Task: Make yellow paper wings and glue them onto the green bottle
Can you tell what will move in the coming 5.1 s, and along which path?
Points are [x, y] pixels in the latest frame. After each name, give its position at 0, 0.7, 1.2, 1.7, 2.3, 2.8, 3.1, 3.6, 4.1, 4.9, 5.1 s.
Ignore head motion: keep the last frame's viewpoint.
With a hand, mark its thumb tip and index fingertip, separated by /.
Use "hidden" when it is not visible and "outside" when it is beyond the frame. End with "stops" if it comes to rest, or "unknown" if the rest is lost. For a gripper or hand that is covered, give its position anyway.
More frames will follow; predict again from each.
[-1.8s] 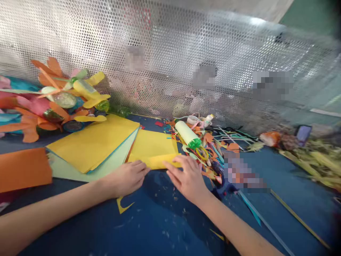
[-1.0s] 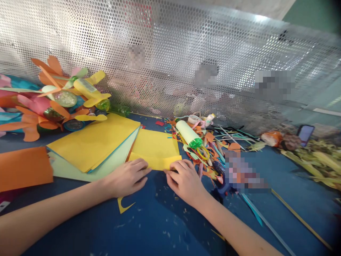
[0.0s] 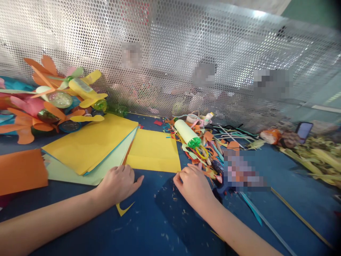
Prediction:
left hand: [142, 177]/[128, 177] [145, 182]/[148, 170] [144, 182]/[134, 177] [142, 175]/[128, 175] [141, 174]/[132, 172] [143, 177]/[141, 174] [139, 174]/[130, 177] [142, 174]/[140, 171] [144, 182]/[150, 173] [143, 179]/[139, 176] [141, 175]/[130, 177]
right hand: [180, 174]/[179, 182] [168, 179]/[158, 171] [167, 178]/[161, 173] [178, 176]/[176, 180] [179, 171]/[180, 175] [168, 177]/[164, 172] [170, 175]/[169, 176] [170, 171]/[167, 157] [169, 177]/[156, 172] [173, 175]/[170, 175] [177, 177]/[177, 180]

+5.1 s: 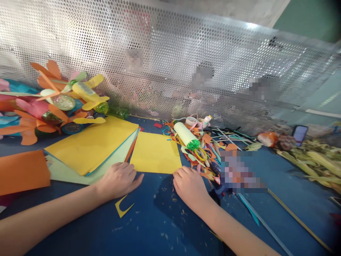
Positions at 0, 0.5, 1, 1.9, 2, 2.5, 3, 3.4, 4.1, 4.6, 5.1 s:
yellow paper sheet: [156, 153] [156, 153] [158, 153] [187, 124] [181, 133] [173, 136] [169, 137] [166, 131] [165, 128] [173, 116] [154, 124]
green bottle wrapped in pale green paper: [186, 136] [186, 136] [186, 136] hidden hidden hidden hidden hidden hidden hidden [199, 137]
left hand: [142, 176]/[131, 177] [141, 172]/[136, 173] [140, 171]/[143, 159] [162, 131]/[163, 130] [161, 130]/[167, 133] [163, 132]/[170, 135] [152, 128]/[152, 121] [148, 121]/[149, 120] [140, 112]/[143, 113] [163, 135]/[176, 132] [154, 142]/[155, 134]
right hand: [177, 177]/[176, 180] [170, 172]/[165, 163] [171, 172]/[170, 169] [210, 122]/[200, 124] [205, 123]/[196, 125] [194, 130]/[191, 129] [191, 139]/[185, 131] [204, 124]/[190, 128] [202, 126]/[199, 125] [208, 128]/[203, 125] [191, 138]/[192, 131]

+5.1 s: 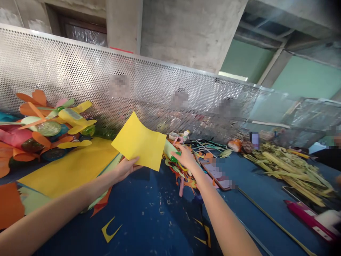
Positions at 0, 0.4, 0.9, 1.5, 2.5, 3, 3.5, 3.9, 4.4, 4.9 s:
yellow paper sheet: [140, 142] [129, 143] [129, 143] [129, 143] [129, 143] [127, 143] [115, 123] [118, 122] stops
red and yellow scissors: [180, 165] [180, 165] [180, 165] [180, 165] [176, 147] [166, 152] [154, 157] [149, 154] stops
left hand: [140, 158]/[141, 151] [134, 157]/[134, 149] [134, 158]/[134, 149] [134, 158]/[134, 150] [134, 158]/[134, 149] [133, 157]/[134, 150] [130, 136]/[128, 130] [134, 137]/[134, 131] [136, 138]/[136, 134] [136, 138]/[137, 133]
right hand: [172, 151]/[173, 145] [180, 153]/[178, 149] [185, 156]/[184, 159] [188, 159]/[189, 156] [175, 154]/[175, 158] unknown

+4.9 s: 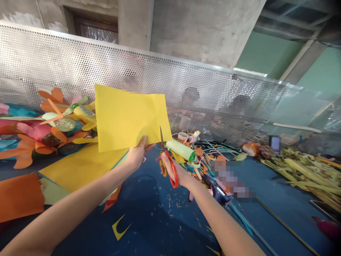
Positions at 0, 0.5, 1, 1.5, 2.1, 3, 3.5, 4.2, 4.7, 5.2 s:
yellow paper sheet: [132, 119] [131, 119] [130, 119] [130, 119] [130, 120] [139, 123] [141, 124] stops
red and yellow scissors: [166, 156] [166, 157] [167, 156] [166, 156] [166, 156] [173, 154] stops
left hand: [147, 137]/[147, 132] [147, 136]/[146, 130] [147, 136]/[148, 134] [147, 136]/[147, 134] [147, 137]/[146, 134] [155, 142]/[158, 140] [158, 144]/[158, 137] [157, 144]/[157, 137] [157, 145]/[159, 142] [158, 145]/[160, 141]
right hand: [163, 155]/[158, 167] [164, 154]/[158, 165] [165, 153]/[158, 164] [164, 153]/[163, 166] [164, 152]/[161, 169] [169, 147]/[158, 155] [166, 151]/[159, 151] [170, 149]/[166, 160] [170, 150]/[167, 161] unknown

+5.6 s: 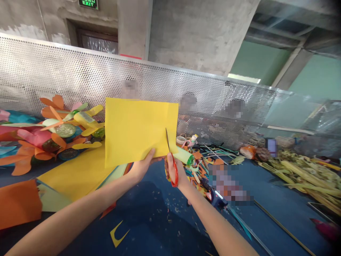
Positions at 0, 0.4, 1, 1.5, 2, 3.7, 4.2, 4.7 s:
yellow paper sheet: [141, 131] [141, 131] [141, 134] [149, 154] [148, 145] [138, 163] stops
red and yellow scissors: [170, 157] [170, 157] [171, 157] [172, 164] [185, 162] [181, 177] [179, 175] [177, 173]
left hand: [156, 149]/[157, 145] [156, 149]/[157, 145] [157, 153]/[164, 156] [154, 140]/[157, 141] [137, 124]/[133, 105] [131, 149]/[145, 136] stops
right hand: [167, 155]/[166, 168] [166, 155]/[166, 169] [168, 153]/[169, 168] [166, 157]/[172, 169] [176, 157]/[180, 171] [179, 186]/[166, 176] [177, 179]/[162, 154] [175, 178]/[160, 155]

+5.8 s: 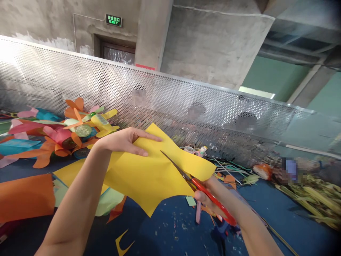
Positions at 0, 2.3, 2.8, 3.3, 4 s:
yellow paper sheet: [151, 171] [155, 190] [159, 189] stops
red and yellow scissors: [194, 184] hidden [191, 197] [191, 199] [188, 196]
left hand: [147, 155]/[161, 140] [146, 176]/[172, 152] [150, 173]/[172, 148] [148, 176]/[172, 149] [148, 175]/[171, 146]

